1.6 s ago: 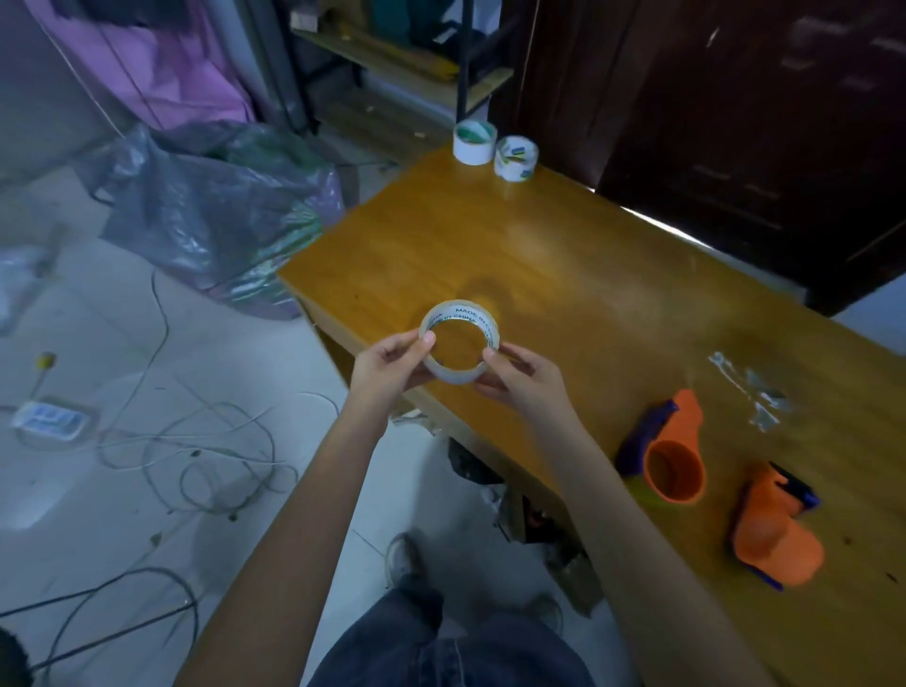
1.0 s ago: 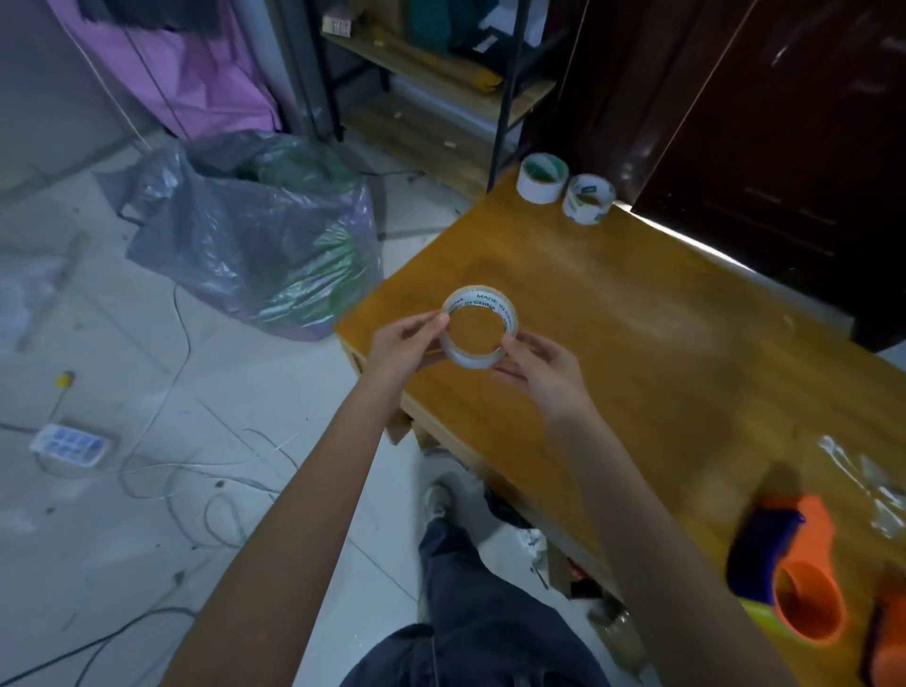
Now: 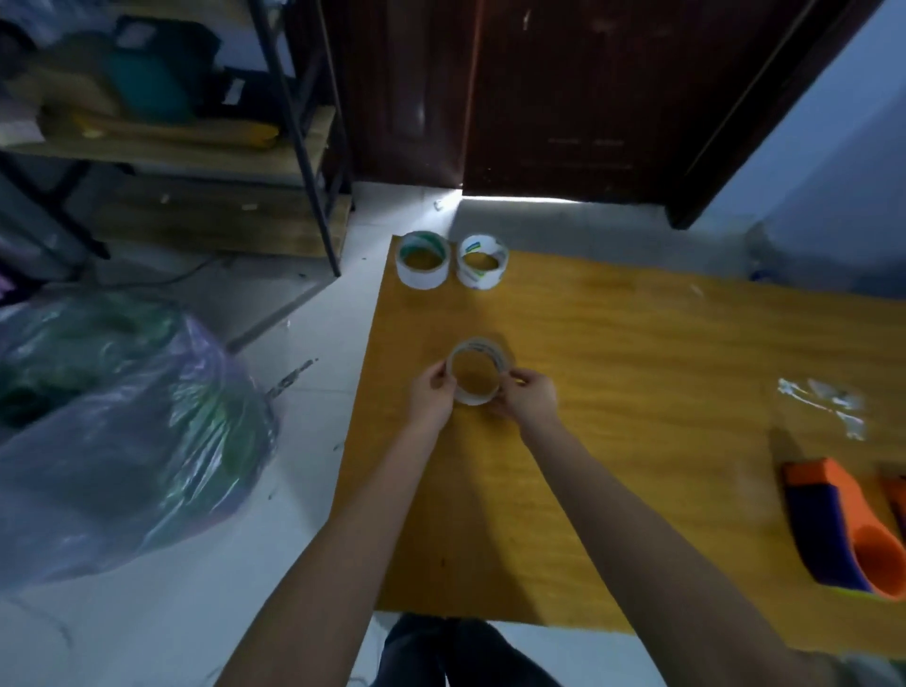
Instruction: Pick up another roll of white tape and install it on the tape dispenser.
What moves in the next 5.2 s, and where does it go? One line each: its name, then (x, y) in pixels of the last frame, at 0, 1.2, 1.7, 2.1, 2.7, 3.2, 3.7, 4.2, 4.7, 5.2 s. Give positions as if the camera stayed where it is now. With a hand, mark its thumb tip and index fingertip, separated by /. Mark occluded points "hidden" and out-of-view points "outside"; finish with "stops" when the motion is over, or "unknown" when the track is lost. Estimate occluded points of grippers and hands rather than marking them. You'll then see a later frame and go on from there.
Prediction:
thin whitish tape roll with black print: (477, 371) (477, 290) (478, 268) stops
white tape roll with green logos: (481, 262) (528, 230) (540, 304) (619, 382) (868, 591) outside outside outside outside outside
orange and blue tape dispenser: (897, 499) (897, 499) (897, 499) (897, 499) (897, 499) (897, 499) (897, 499) (897, 499) (896, 536) outside
left hand: (452, 372)/(447, 358) (489, 351)/(481, 312) (535, 286)/(522, 289) (606, 368)/(600, 369) (848, 574)/(828, 551) outside outside outside outside outside
right hand: (498, 372)/(503, 374) (545, 258)/(537, 247) (555, 354)/(556, 338) (669, 409)/(666, 408) (905, 638)/(884, 640) outside outside outside outside outside

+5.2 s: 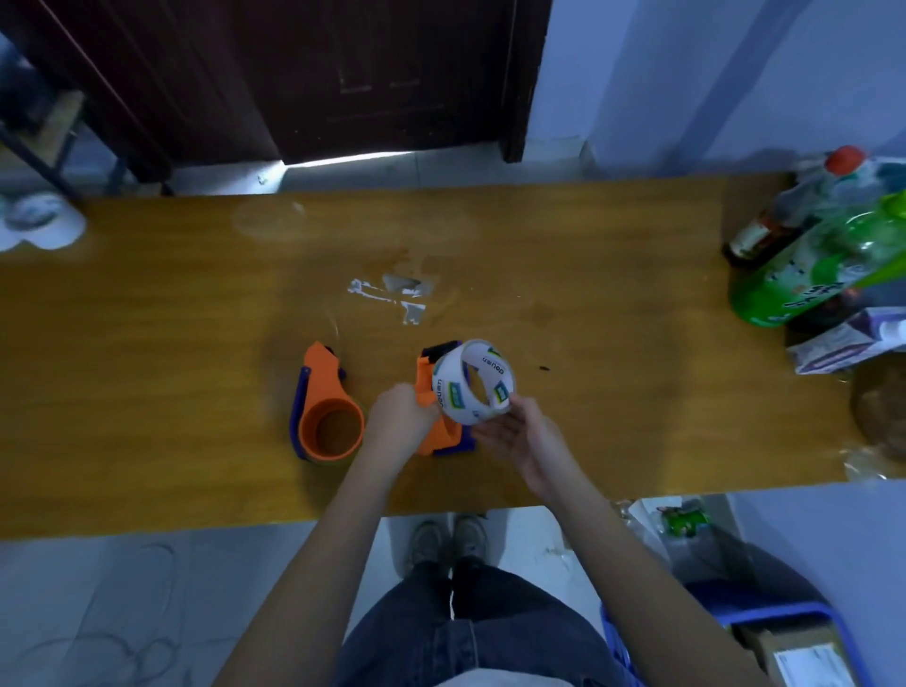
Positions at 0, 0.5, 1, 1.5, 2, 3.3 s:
white tape roll with green logos: (473, 381) (459, 384) (456, 398) (459, 407) (461, 389) (473, 423)
orange and blue tape dispenser: (440, 404) (454, 394) (474, 371) (480, 377) (488, 385) (478, 400)
left hand: (448, 396)/(435, 407) (428, 390)/(452, 388) (428, 367)/(450, 372) (449, 370)/(460, 369) (482, 436)/(476, 377) (480, 443)/(464, 424)
right hand: (505, 395)/(485, 401) (493, 385)/(480, 404) (481, 396)/(480, 433) (470, 389)/(479, 368) (469, 390)/(463, 396) (463, 407)/(463, 397)

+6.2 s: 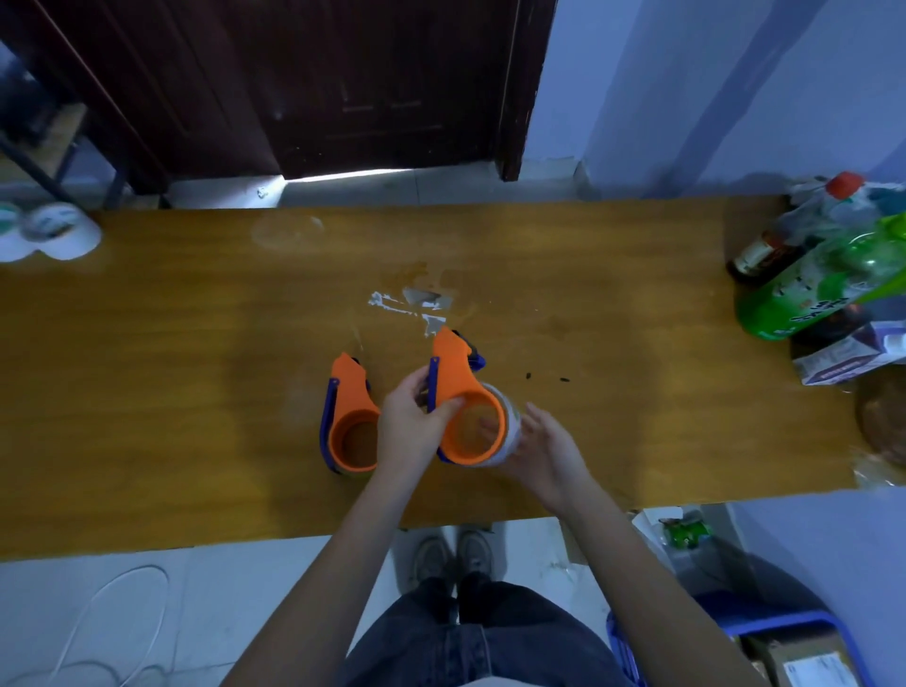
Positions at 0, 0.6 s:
white tape roll with green logos: (484, 425) (465, 435)
left hand: (463, 394)/(438, 361) (449, 402)/(418, 362)
right hand: (517, 408)/(495, 414) (477, 425)/(473, 427)

